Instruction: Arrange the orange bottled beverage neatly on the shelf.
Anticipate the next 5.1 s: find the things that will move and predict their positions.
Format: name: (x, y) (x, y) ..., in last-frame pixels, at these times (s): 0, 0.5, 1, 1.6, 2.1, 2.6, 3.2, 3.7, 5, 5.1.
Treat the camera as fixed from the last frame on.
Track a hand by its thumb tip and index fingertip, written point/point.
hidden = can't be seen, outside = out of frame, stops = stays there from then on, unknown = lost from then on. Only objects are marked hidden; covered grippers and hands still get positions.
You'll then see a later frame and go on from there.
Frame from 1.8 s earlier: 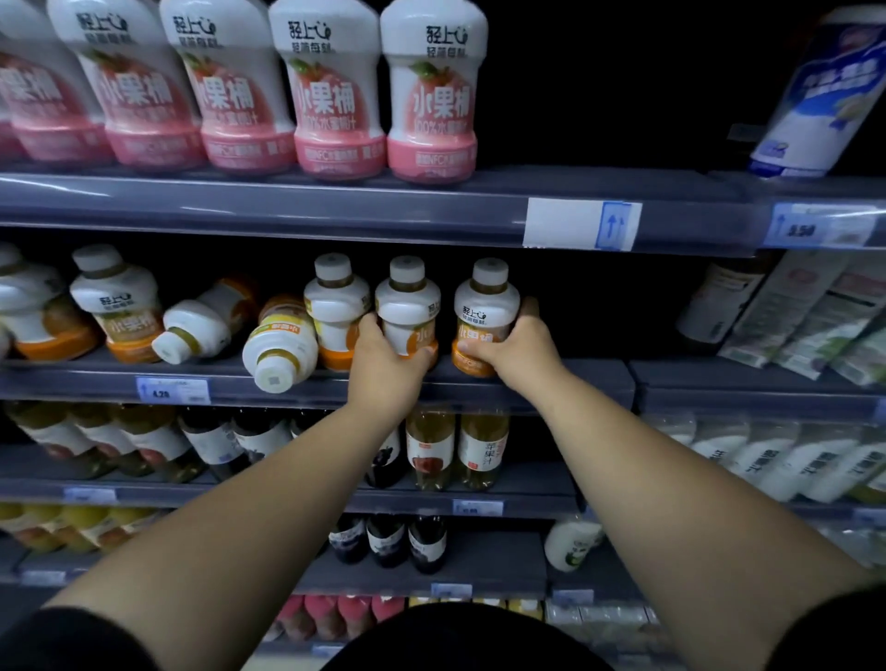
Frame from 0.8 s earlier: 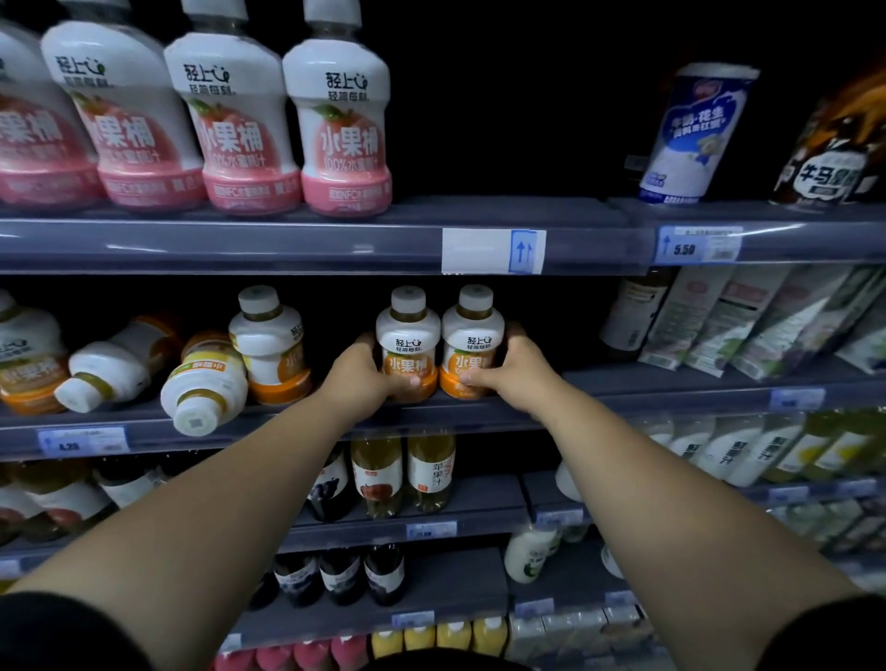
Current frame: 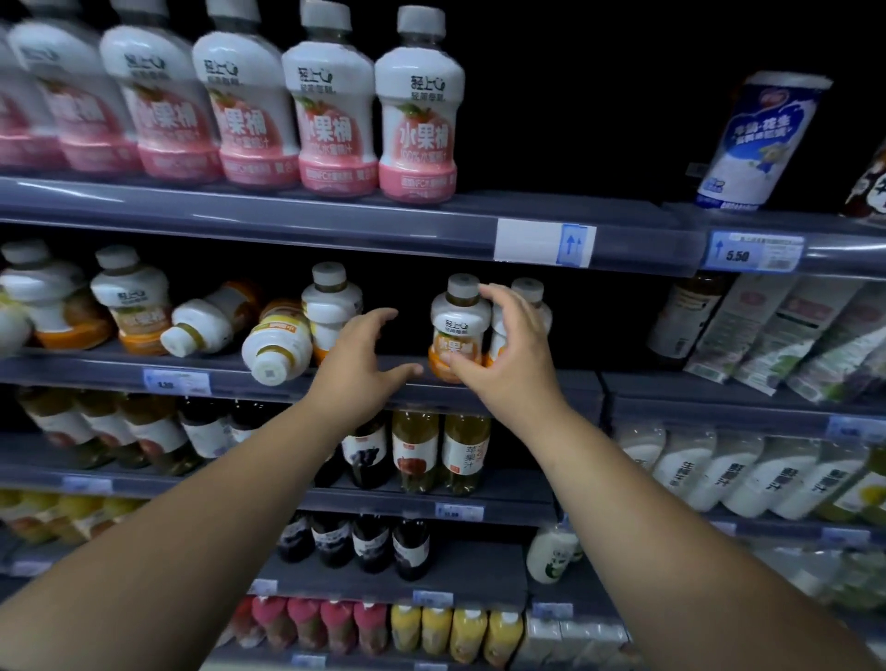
white and orange juice bottle: (331, 311) (331, 311) (337, 315) (344, 320) (343, 319) (355, 317) (384, 322) stops
white and orange juice bottle: (278, 342) (278, 342) (278, 333) (273, 313) (285, 314) (299, 314) (333, 315) stops
left hand: (422, 366)/(393, 306) (301, 375)/(276, 314) (288, 376)/(282, 314) (291, 309)/(261, 298) (301, 343)/(265, 316) (306, 351)/(285, 322) (334, 357)/(323, 330) (326, 374)/(321, 322) (133, 331)/(111, 285) (139, 326)/(117, 287)
right hand: (446, 353)/(478, 289) (317, 343)/(359, 296) (318, 342)/(359, 310) (333, 355)/(377, 308) (315, 355)/(373, 320) (323, 359)/(378, 330) (372, 370)/(418, 326) (357, 382)/(403, 345) (157, 338)/(217, 311) (162, 340)/(219, 309)

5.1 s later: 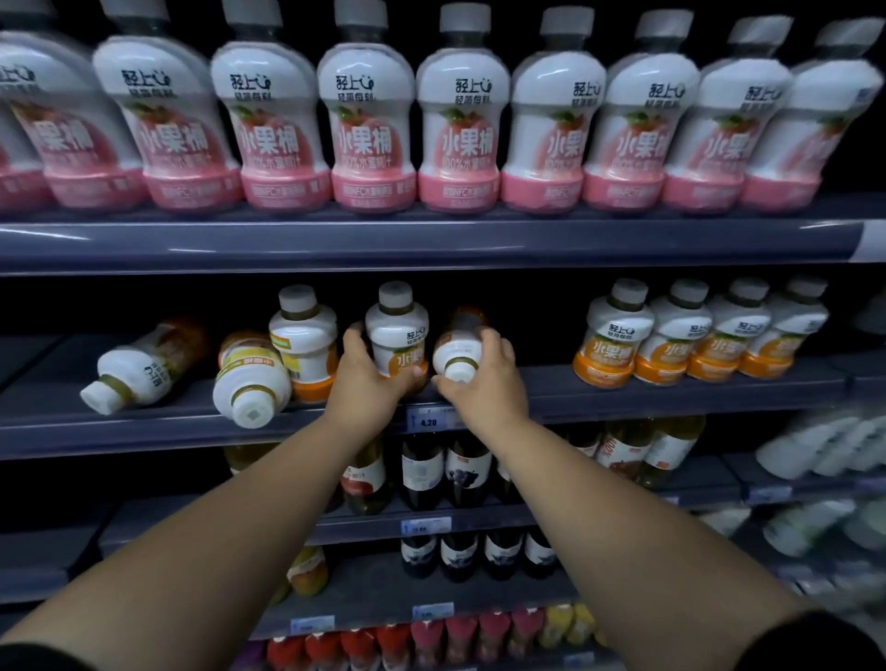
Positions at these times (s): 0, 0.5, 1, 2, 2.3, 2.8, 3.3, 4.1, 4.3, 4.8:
white and orange juice bottle: (460, 346) (478, 339) (478, 339) (474, 337) (494, 337) (532, 337) (556, 336) stops
white and orange juice bottle: (397, 335) (395, 339) (396, 338) (410, 337) (430, 339) (469, 335) (496, 337) stops
left hand: (421, 366)/(373, 327) (416, 353)/(372, 326) (416, 364)/(378, 341) (429, 373)/(400, 340) (447, 379)/(423, 347) (476, 375)/(452, 336) (502, 396)/(477, 345) (250, 446)/(214, 399) (252, 440)/(223, 369) (264, 420)/(262, 350)
right hand: (431, 378)/(475, 337) (448, 339)/(477, 312) (458, 373)/(502, 319) (452, 386)/(501, 327) (472, 382)/(520, 341) (519, 388)/(559, 338) (553, 409)/(595, 363) (315, 423)/(336, 375) (295, 395)/(322, 346) (287, 377)/(328, 338)

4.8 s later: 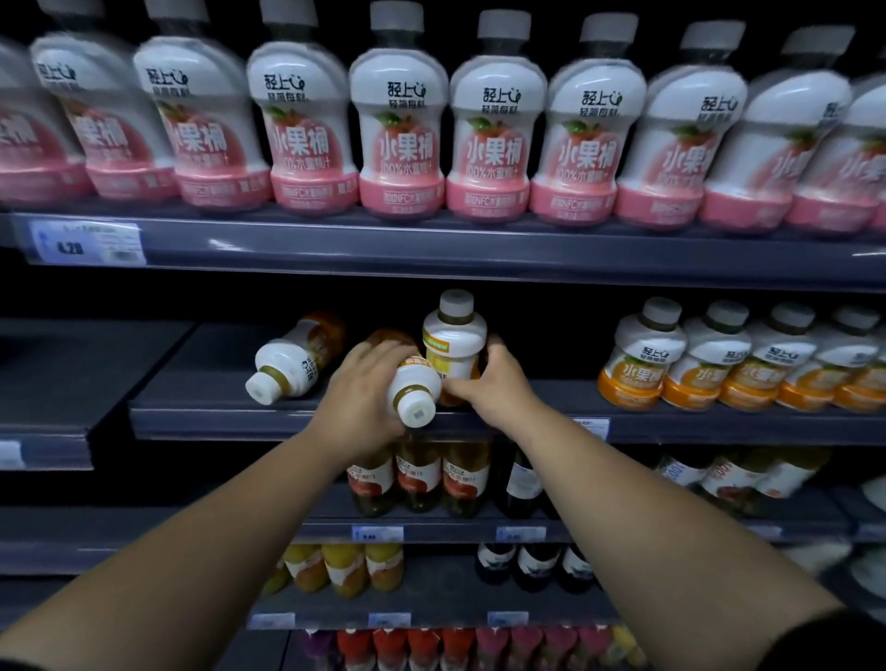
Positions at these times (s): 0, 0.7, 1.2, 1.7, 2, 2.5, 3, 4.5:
white and orange juice bottle: (454, 347) (503, 350) (494, 350) (494, 348) (524, 351) (574, 353) (585, 353) (585, 353)
white and orange juice bottle: (408, 379) (407, 349) (410, 349) (430, 346) (460, 345) (508, 348) (521, 343) (521, 343)
white and orange juice bottle: (296, 358) (296, 358) (296, 358) (296, 358) (296, 358) (296, 358) (296, 358) (324, 343)
left hand: (411, 420)/(410, 351) (434, 325)/(404, 326) (445, 387)/(408, 347) (440, 386)/(415, 347) (466, 381)/(445, 342) (512, 384)/(491, 347) (501, 415)/(472, 360) (313, 349)/(303, 317)
right hand: (435, 380)/(467, 343) (481, 380)/(520, 341) (468, 386)/(510, 344) (469, 394)/(510, 354) (499, 393)/(541, 357) (566, 404)/(606, 353) (567, 431)/(585, 382) (314, 382)/(351, 335)

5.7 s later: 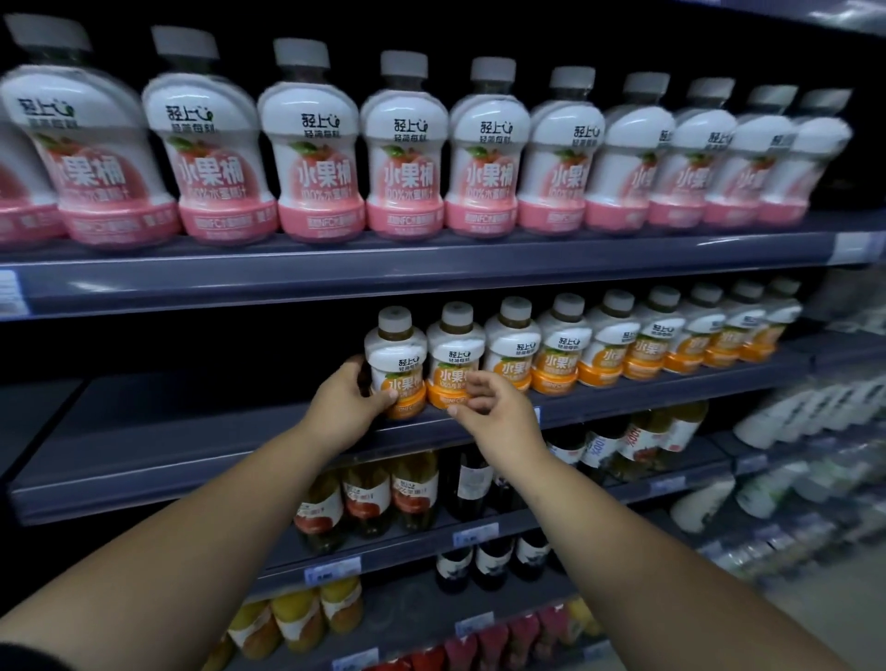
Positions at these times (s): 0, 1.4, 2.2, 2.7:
white and orange juice bottle: (396, 362) (419, 352) stops
left hand: (398, 393)/(380, 364) (548, 349)/(519, 294) (544, 352)/(512, 304) (518, 372)/(488, 309)
right hand: (451, 407)/(465, 374) (575, 361)/(579, 304) (576, 366)/(583, 301) (600, 356)/(597, 309)

